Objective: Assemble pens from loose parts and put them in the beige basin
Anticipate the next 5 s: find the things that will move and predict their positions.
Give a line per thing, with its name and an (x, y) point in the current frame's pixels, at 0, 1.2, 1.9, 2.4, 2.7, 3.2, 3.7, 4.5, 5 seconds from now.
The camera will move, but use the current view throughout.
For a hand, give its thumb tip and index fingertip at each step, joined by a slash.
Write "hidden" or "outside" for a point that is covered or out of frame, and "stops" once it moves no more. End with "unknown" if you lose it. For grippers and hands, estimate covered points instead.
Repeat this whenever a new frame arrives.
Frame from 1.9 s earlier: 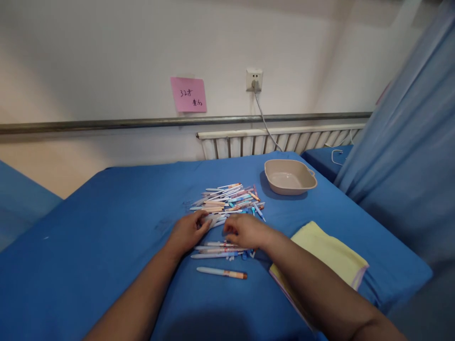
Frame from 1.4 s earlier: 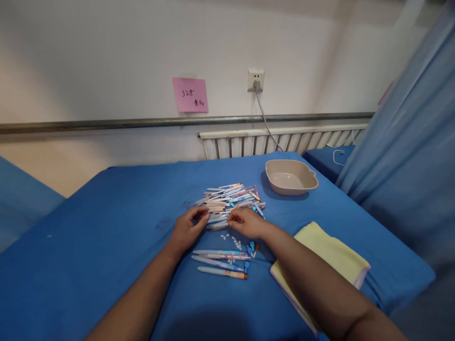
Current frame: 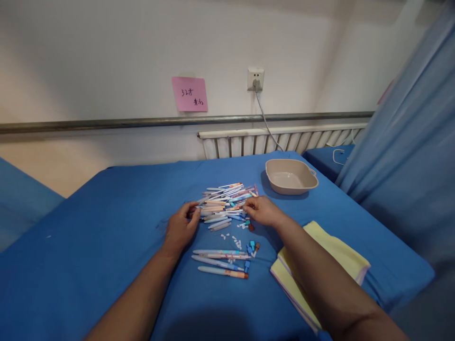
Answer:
teal patterned pen: (219, 251) (219, 251) (219, 251) (219, 251) (219, 251) (219, 251) (219, 251) (219, 251) (219, 239)
pink patterned pen: (227, 257) (226, 255) (221, 222) (222, 220) (223, 219) (220, 221) (220, 214) (199, 207) hidden
left hand: (200, 210)/(199, 204) (208, 217)/(209, 210) (211, 219)/(211, 212) (216, 223)/(216, 213) (215, 222)/(218, 218) (211, 216)/(215, 214) (208, 215)/(208, 223) (188, 206)/(187, 211) (211, 220)/(208, 218)
right hand: (244, 209)/(246, 213) (226, 256)/(224, 248) (229, 227)/(226, 228) (228, 224)/(228, 224) (229, 222)/(229, 222) (229, 225)/(228, 224) (232, 216)/(232, 214) (244, 210)/(243, 209) (227, 248)/(223, 243)

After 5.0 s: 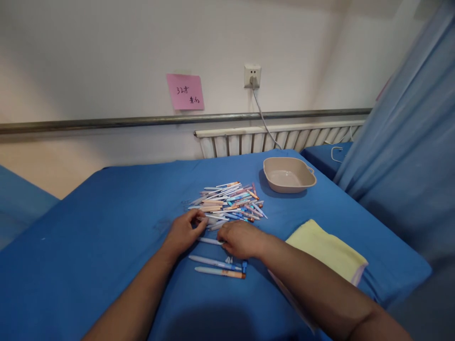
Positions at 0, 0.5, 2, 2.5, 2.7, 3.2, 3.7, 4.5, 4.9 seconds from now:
blue patterned pen: (215, 262) (215, 262) (215, 262) (215, 262) (215, 262) (209, 262) (218, 224) (218, 220) (219, 220)
teal patterned pen: (213, 242) (219, 222) (210, 215) (185, 213) (192, 210) hidden hidden hidden hidden
left hand: (208, 220)/(205, 219) (210, 223)/(210, 216) (196, 213)/(198, 210) (169, 206)/(170, 202) (179, 207)/(179, 204) (206, 219)/(207, 213) (209, 221)/(210, 216) (207, 220)/(211, 211) (207, 219)/(212, 213)
right hand: (224, 248)/(220, 244) (227, 222)/(226, 224) (240, 209)/(242, 211) (239, 214)/(237, 213) (237, 217)/(233, 214) (219, 264)/(217, 255) (225, 228)/(224, 228) (224, 219)/(228, 218) (226, 219)/(229, 218)

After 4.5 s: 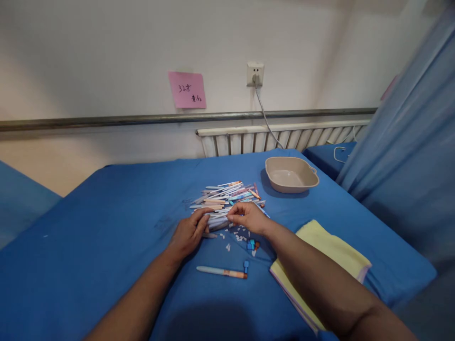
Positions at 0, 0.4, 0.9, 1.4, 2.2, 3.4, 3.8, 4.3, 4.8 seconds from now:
blue patterned pen: (220, 219) (221, 219) (220, 219) (218, 219) (221, 218) (222, 213) (222, 220) (220, 224) (201, 210)
left hand: (209, 219)/(213, 210) (209, 218)/(214, 212) (210, 218)/(211, 210) (213, 223)/(213, 209) (212, 221)/(212, 209) (209, 218)/(212, 213) (213, 223)/(215, 218) (211, 221)/(215, 223) (193, 212)/(196, 212)
right hand: (227, 218)/(230, 217) (228, 218)/(231, 217) (228, 220)/(230, 219) (228, 218)/(231, 218) (229, 218)/(231, 218) (230, 213)/(232, 209) (225, 223)/(228, 222) (227, 226)/(227, 224) (239, 221)/(240, 220)

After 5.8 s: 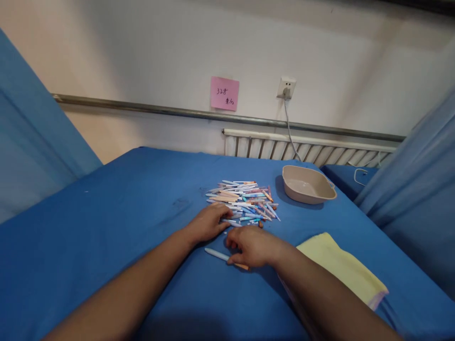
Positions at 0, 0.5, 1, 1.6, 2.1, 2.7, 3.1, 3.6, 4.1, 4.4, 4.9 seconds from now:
grey and orange pen: (226, 259) (234, 216) (235, 213) (236, 209) hidden hidden hidden hidden hidden hidden hidden
left hand: (231, 225)/(234, 219) (231, 217)/(234, 208) (232, 215)/(235, 203) (222, 203)/(227, 200) (213, 197)/(215, 192) (228, 215)/(229, 214) (227, 224)/(229, 219) (226, 221)/(223, 220) (241, 196)/(230, 197) (239, 157)/(230, 173) (195, 140)/(202, 167)
right hand: (231, 262)/(229, 249) (239, 221)/(238, 220) (240, 214)/(244, 213) (242, 211)/(245, 211) (252, 207)/(254, 211) (245, 220)/(245, 219) (245, 219)/(245, 218) (248, 213)/(249, 216) (249, 182)/(253, 190) (336, 143)/(290, 162) (310, 145)/(289, 165)

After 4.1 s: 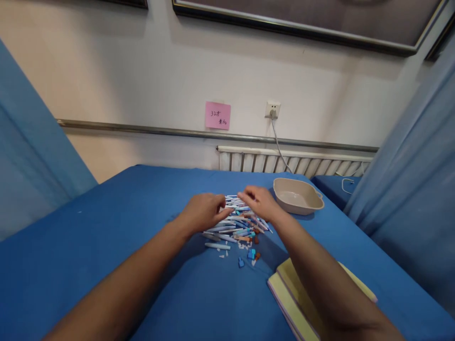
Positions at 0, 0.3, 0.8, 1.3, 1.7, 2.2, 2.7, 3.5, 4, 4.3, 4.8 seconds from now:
beige basin: (298, 196) (298, 196) (298, 196) (298, 196) (297, 194) (298, 207) stops
left hand: (232, 210)/(223, 211) (224, 176)/(219, 189) (189, 160)/(196, 184) (204, 165)/(205, 187) (219, 201)/(209, 213) (211, 219)/(201, 231) (217, 226)/(207, 236) (215, 229)/(216, 227) (219, 235)/(218, 235) (221, 234)/(222, 234) (221, 231)/(221, 228)
right hand: (240, 196)/(245, 204) (306, 161)/(272, 178) (291, 161)/(275, 179) (280, 163)/(266, 179) (293, 207)/(293, 200) (305, 229)/(303, 225) (236, 223)/(237, 227) (237, 237)/(235, 238) (240, 231)/(237, 231) (237, 233)/(237, 231) (234, 234)/(235, 234)

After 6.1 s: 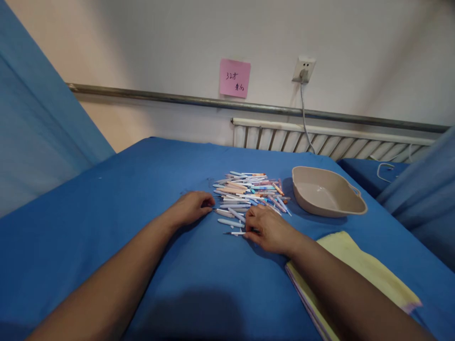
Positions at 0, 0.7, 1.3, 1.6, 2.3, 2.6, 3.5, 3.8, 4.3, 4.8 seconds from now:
white pen refill: hidden hidden (226, 196) (249, 206) (261, 196) (262, 195) (264, 195) (258, 198) (252, 205) hidden
pale blue pen barrel: hidden hidden hidden hidden (238, 214) (234, 203) (235, 203) (236, 204) (239, 207) (226, 194)
left hand: (212, 209)/(214, 207) (216, 209)/(220, 208) (212, 201)/(214, 202) (233, 214)/(236, 214) (231, 215)/(231, 215) (227, 207)/(227, 207) (228, 205)/(227, 206) (230, 206)/(229, 208) (233, 209)/(232, 211) (224, 199)/(223, 199)
right hand: (246, 236)/(247, 234) (250, 215)/(251, 218) (250, 210)/(248, 204) (249, 204)/(250, 204) (264, 190)/(262, 196) (268, 189)/(264, 194) (269, 188)/(267, 195) (262, 192)/(258, 200) (257, 196)/(250, 210) (265, 200)/(265, 203)

